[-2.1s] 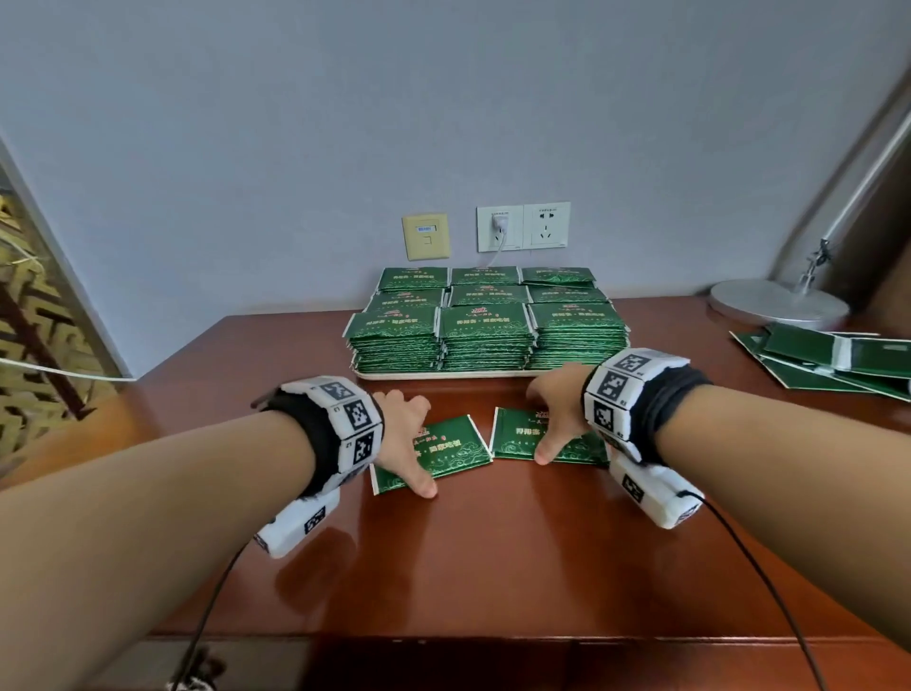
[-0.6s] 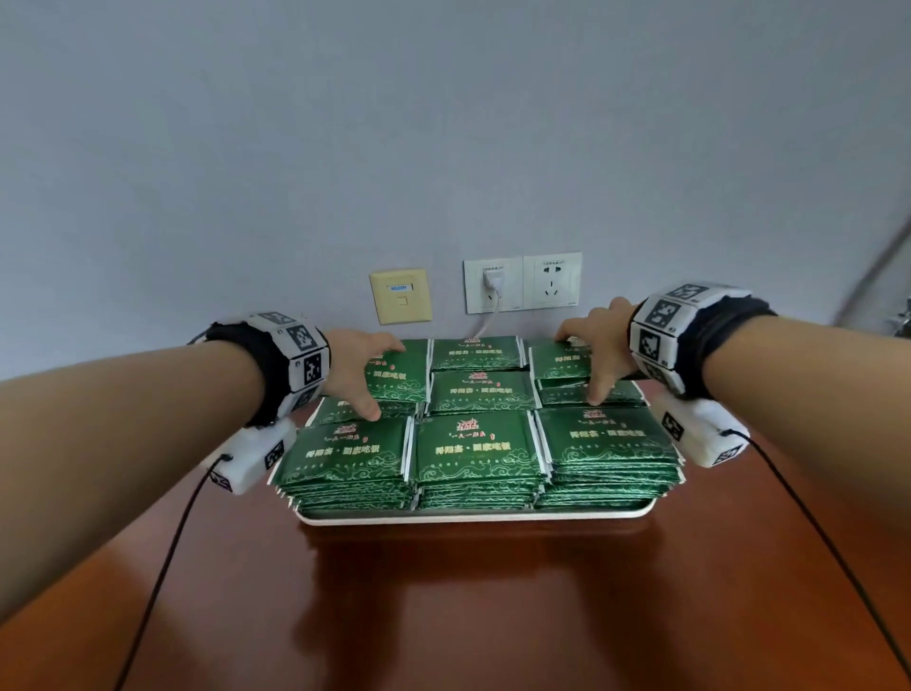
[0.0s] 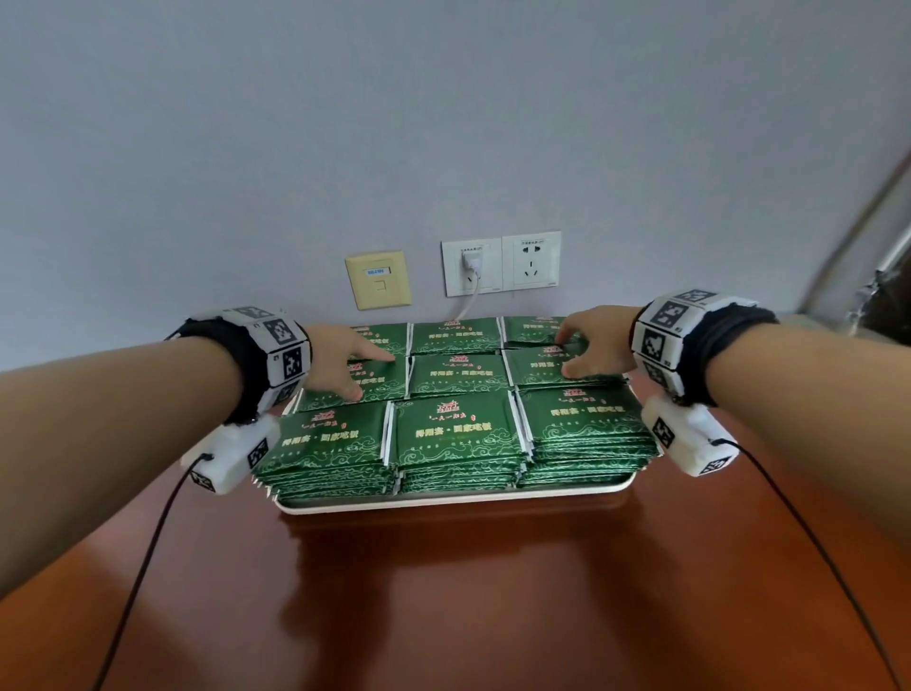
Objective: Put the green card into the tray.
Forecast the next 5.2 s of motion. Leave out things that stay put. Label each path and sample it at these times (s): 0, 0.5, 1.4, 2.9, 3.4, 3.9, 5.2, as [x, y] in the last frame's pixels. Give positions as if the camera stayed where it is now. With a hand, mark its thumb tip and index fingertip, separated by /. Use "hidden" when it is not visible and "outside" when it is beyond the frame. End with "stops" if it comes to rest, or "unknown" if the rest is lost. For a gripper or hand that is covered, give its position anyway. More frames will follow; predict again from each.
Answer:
green card packet: [904, 477] [904, 477] [904, 477] [861, 488] [833, 523] [748, 681] [514, 676]
green card packet: outside outside outside [899, 439] [871, 460] [750, 570] [589, 592]
left hand: [361, 394]/[394, 351] [505, 381]/[529, 337] outside/[894, 484] [865, 576]/[882, 519] [804, 653]/[835, 571] outside [495, 654]/[466, 563]
right hand: [559, 365]/[560, 338] [658, 390]/[667, 358] outside [892, 516]/[865, 495] [884, 533]/[838, 499] [771, 600]/[699, 555] [579, 611]/[557, 506]

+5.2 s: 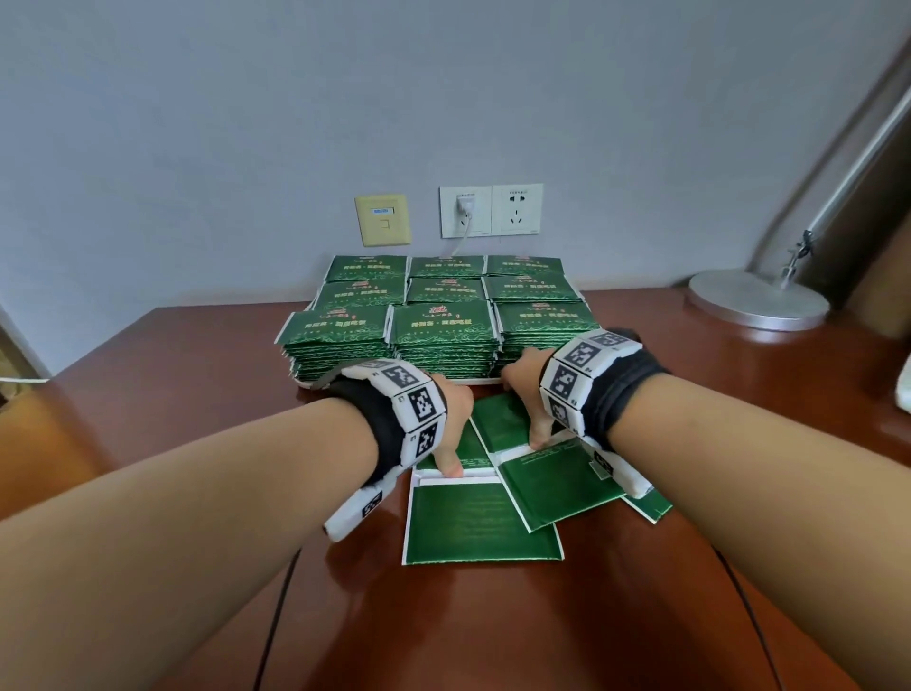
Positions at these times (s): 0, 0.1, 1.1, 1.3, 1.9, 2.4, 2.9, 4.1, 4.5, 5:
green card packet: [477, 492] [479, 491] [424, 439] [412, 455] [411, 465] [417, 358] [446, 273] [452, 281] [441, 288] [441, 288]
green card packet: [541, 456] [541, 457] [536, 425] [538, 454] [536, 454] [540, 364] [546, 307] stops
green card packet: [643, 496] [643, 496] [643, 496] [643, 496] [643, 496] [643, 496] [643, 496] [643, 496] [643, 496] [607, 477]
green card packet: hidden hidden hidden hidden hidden [650, 428] [650, 428] [650, 428] [650, 428] [617, 434]
left hand: [463, 473]/[446, 421] [463, 473]/[460, 419] [409, 409]/[402, 383] [399, 448]/[388, 417] [431, 513]/[417, 423] [431, 400]/[438, 317] [446, 296]/[448, 243] [478, 291]/[494, 258] [601, 411]/[602, 416] [568, 491]/[585, 475]
right hand: [529, 454]/[521, 393] [531, 452]/[523, 391] [562, 390]/[558, 377] [538, 479]/[539, 429] [523, 511]/[524, 423] [549, 422]/[532, 335] [562, 350]/[540, 281] [552, 354]/[556, 276] [613, 398]/[628, 336] [592, 461]/[622, 444]

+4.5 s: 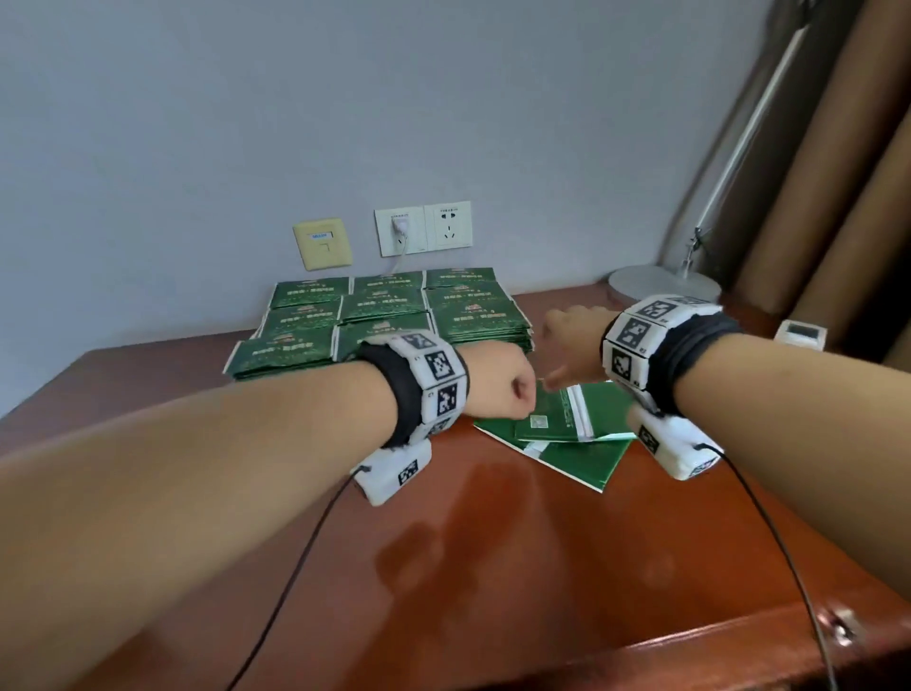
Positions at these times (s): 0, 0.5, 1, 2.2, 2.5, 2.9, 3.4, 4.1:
green card packet: [555, 447] [540, 454] [435, 476] [352, 491] [351, 488] [348, 472] [334, 452] [335, 468]
green card packet: [576, 412] [548, 419] [468, 459] [409, 471] [405, 469] [420, 467] [436, 438] [437, 438]
left hand: [529, 401]/[532, 405] [509, 474]/[524, 459] [399, 473]/[383, 482] [343, 495]/[376, 411] [342, 492]/[348, 406] [349, 445]/[346, 394] [297, 454]/[290, 426] [347, 505]/[334, 426]
right hand: [541, 388]/[551, 333] [529, 446]/[555, 428] [450, 470]/[482, 448] [394, 449]/[389, 416] [391, 475]/[392, 425] [417, 449]/[430, 410] [451, 450]/[449, 422] [426, 482]/[431, 400]

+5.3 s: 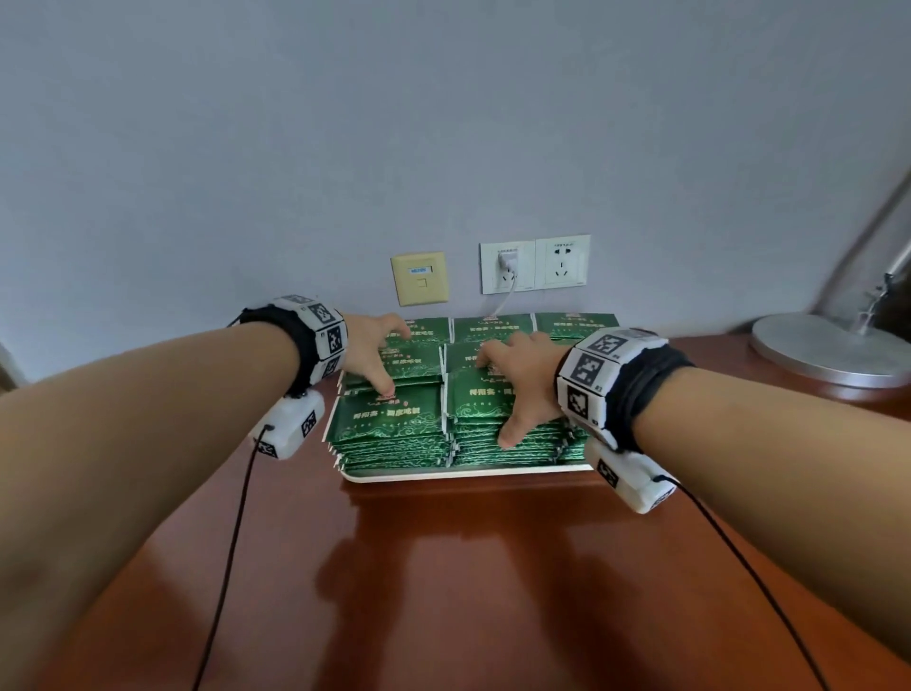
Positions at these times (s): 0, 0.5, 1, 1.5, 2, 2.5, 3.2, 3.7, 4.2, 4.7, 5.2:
green card packet: hidden hidden hidden hidden outside outside outside outside [577, 675] [461, 626] [453, 635]
green card packet: hidden hidden hidden hidden hidden hidden hidden outside [632, 679] [491, 657] [479, 652]
green card packet: hidden hidden hidden hidden outside outside outside outside [671, 689] hidden hidden
left hand: [391, 393]/[407, 334] [395, 390]/[425, 347] [398, 383]/[430, 346] [449, 373]/[475, 327] [694, 427]/[735, 379] outside outside [762, 607]/[781, 611] [482, 590]/[497, 595] [401, 553]/[388, 574] [400, 551]/[412, 553]
right hand: [498, 445]/[484, 363] [491, 432]/[469, 378] [488, 434]/[469, 380] [508, 430]/[497, 364] [709, 495]/[701, 411] outside outside [910, 622]/[819, 556] [617, 606]/[581, 570] [491, 583]/[484, 555] [509, 537]/[474, 518]

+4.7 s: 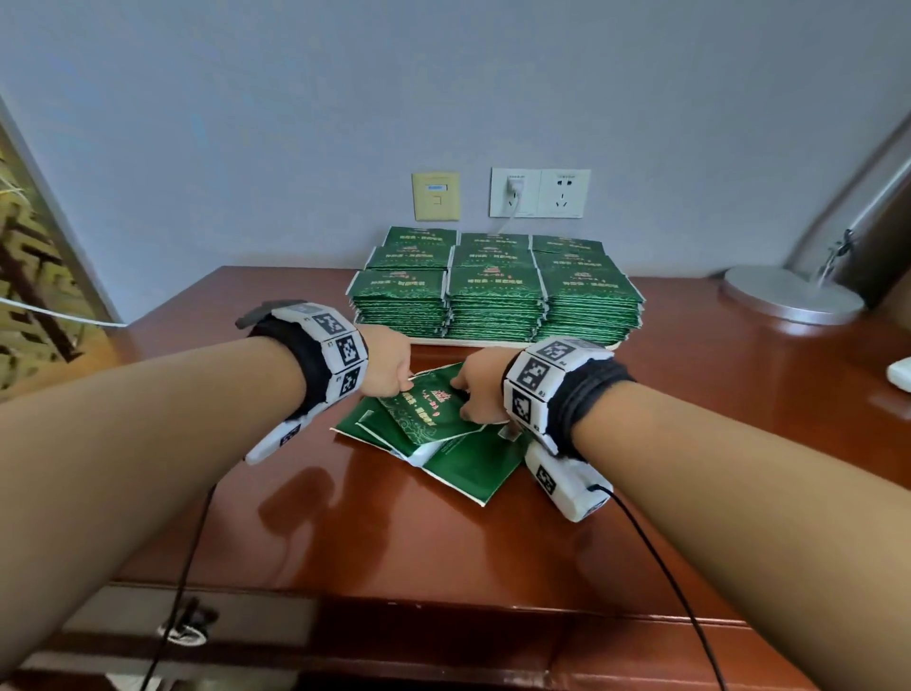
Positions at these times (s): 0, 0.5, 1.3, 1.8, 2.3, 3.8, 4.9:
green card packet: [438, 405] [433, 401] [449, 394] [352, 357] [352, 373] [348, 322] [421, 212]
green card packet: [458, 456] [449, 452] [449, 452] [446, 451] [444, 458] [471, 340] [493, 225]
left hand: [399, 380]/[387, 395] [398, 370]/[407, 378] [470, 428]/[470, 375] [383, 360]/[350, 337] [380, 372]/[360, 360] [372, 360]/[380, 283] [419, 242]/[435, 209]
right hand: [464, 399]/[462, 390] [482, 367]/[457, 361] [531, 364]/[521, 354] [431, 428]/[475, 389] [466, 432]/[505, 403] [475, 368]/[480, 342] [503, 231]/[491, 215]

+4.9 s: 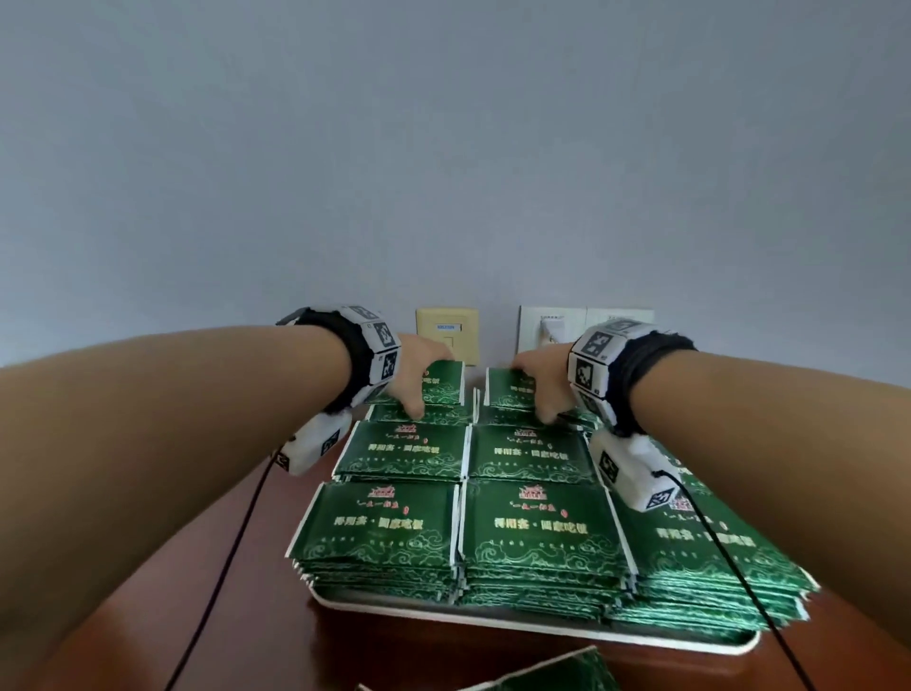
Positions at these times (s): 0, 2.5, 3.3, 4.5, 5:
green card packet: [424, 385] [418, 462] [418, 462] hidden hidden
green card packet: [527, 390] [550, 472] [550, 472] hidden hidden
left hand: [421, 418]/[445, 362] outside/[366, 653] outside/[440, 688] [633, 658]/[606, 459] [691, 508]/[660, 392]
right hand: [543, 408]/[524, 374] outside outside outside/[870, 659] [823, 470]/[832, 434]

